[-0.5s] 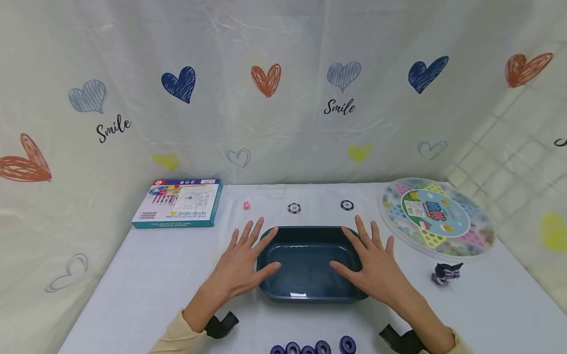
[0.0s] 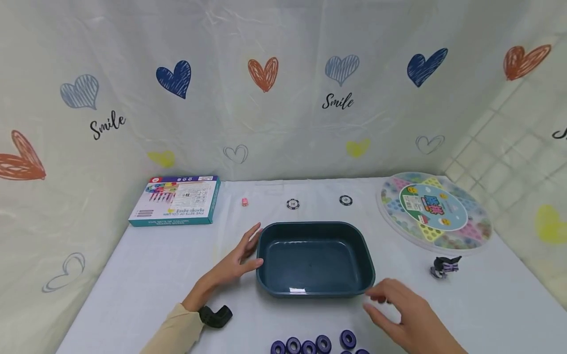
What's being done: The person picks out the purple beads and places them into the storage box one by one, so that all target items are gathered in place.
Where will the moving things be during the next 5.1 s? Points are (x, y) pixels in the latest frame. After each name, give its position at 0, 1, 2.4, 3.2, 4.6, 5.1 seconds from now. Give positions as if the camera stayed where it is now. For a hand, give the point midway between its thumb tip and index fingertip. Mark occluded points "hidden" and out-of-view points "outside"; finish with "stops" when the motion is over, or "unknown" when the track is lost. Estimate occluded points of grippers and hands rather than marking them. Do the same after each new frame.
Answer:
dark teal storage box: (315, 259) (334, 264) stops
purple ring bead: (361, 352) (377, 348) (339, 250) (296, 251) (292, 248) (292, 248)
left hand: (268, 243) (287, 256) stops
right hand: (369, 306) (383, 352) (345, 255) (301, 254) (335, 319) (352, 347)

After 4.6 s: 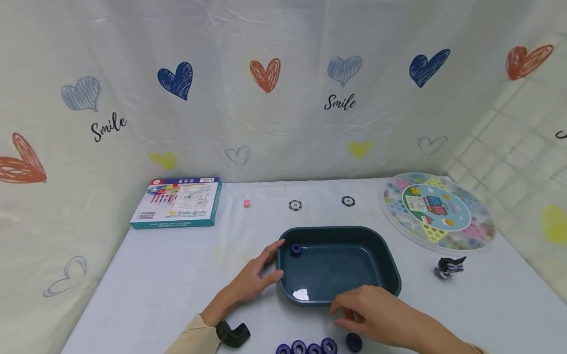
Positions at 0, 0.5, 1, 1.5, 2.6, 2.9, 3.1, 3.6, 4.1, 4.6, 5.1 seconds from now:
purple ring bead: (353, 342) (355, 343) (379, 345) (398, 344) (347, 262) (321, 262) (311, 262) (300, 264) (295, 261) (291, 258) (291, 258)
right hand: (341, 323) (358, 350) (383, 349) (405, 346) (352, 268) (326, 266) (316, 267) (304, 269) (299, 265) (310, 262) (339, 326)

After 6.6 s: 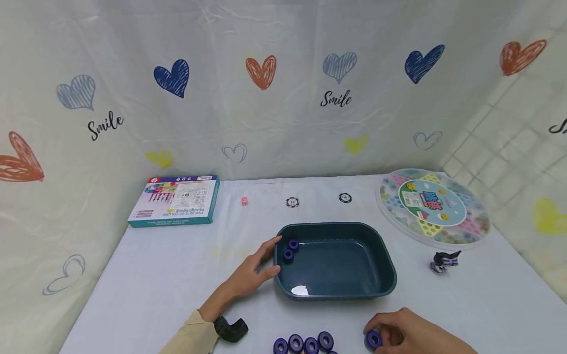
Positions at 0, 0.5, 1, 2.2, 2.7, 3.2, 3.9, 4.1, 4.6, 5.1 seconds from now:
purple ring bead: (374, 340) (354, 303) (324, 266) (295, 270) (288, 267) stops
purple ring bead: (325, 340) (325, 340) (325, 340) (325, 340) (325, 340) (325, 340) (325, 340) (325, 339) (339, 337) (357, 340)
right hand: (379, 343) (361, 309) (329, 271) (305, 272) (300, 272) (303, 265) (323, 337) (326, 345) (341, 342) (364, 343)

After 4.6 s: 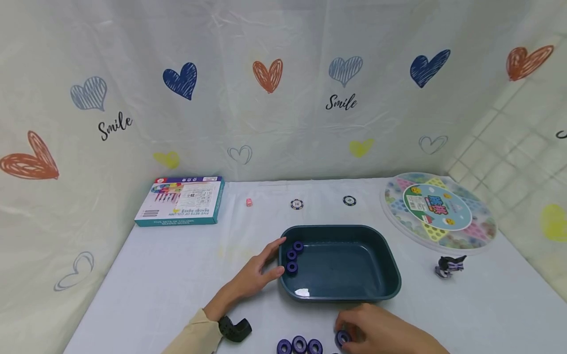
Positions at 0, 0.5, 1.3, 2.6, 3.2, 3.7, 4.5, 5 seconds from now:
purple ring bead: (343, 339) (361, 343) (348, 302) (307, 279) (293, 280) stops
right hand: (345, 345) (368, 346) (356, 307) (317, 277) (311, 281) (317, 275) outside outside

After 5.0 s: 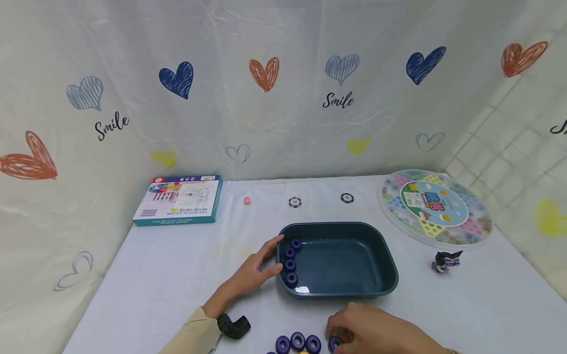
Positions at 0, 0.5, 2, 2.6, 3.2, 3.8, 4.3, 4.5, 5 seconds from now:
purple ring bead: (336, 344) (363, 337) (334, 256) (311, 245) (306, 243) stops
purple ring bead: (313, 344) (313, 344) (313, 344) (313, 344) (313, 344) (313, 344) (312, 343) (313, 343) (337, 335)
right hand: (338, 351) (369, 342) (340, 260) (318, 248) (312, 245) (312, 276) (315, 347) (316, 349) (340, 341)

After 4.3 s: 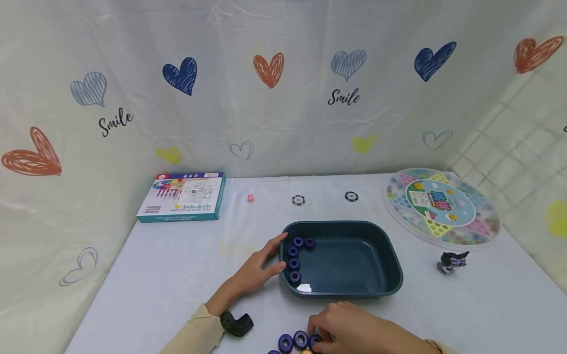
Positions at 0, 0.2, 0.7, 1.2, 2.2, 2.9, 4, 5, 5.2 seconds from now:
purple ring bead: (315, 343) (316, 343) (341, 335) (355, 337) (336, 255) (313, 257) (304, 254) stops
right hand: (318, 347) (319, 349) (343, 342) (362, 342) (341, 261) (319, 262) (320, 256) outside outside

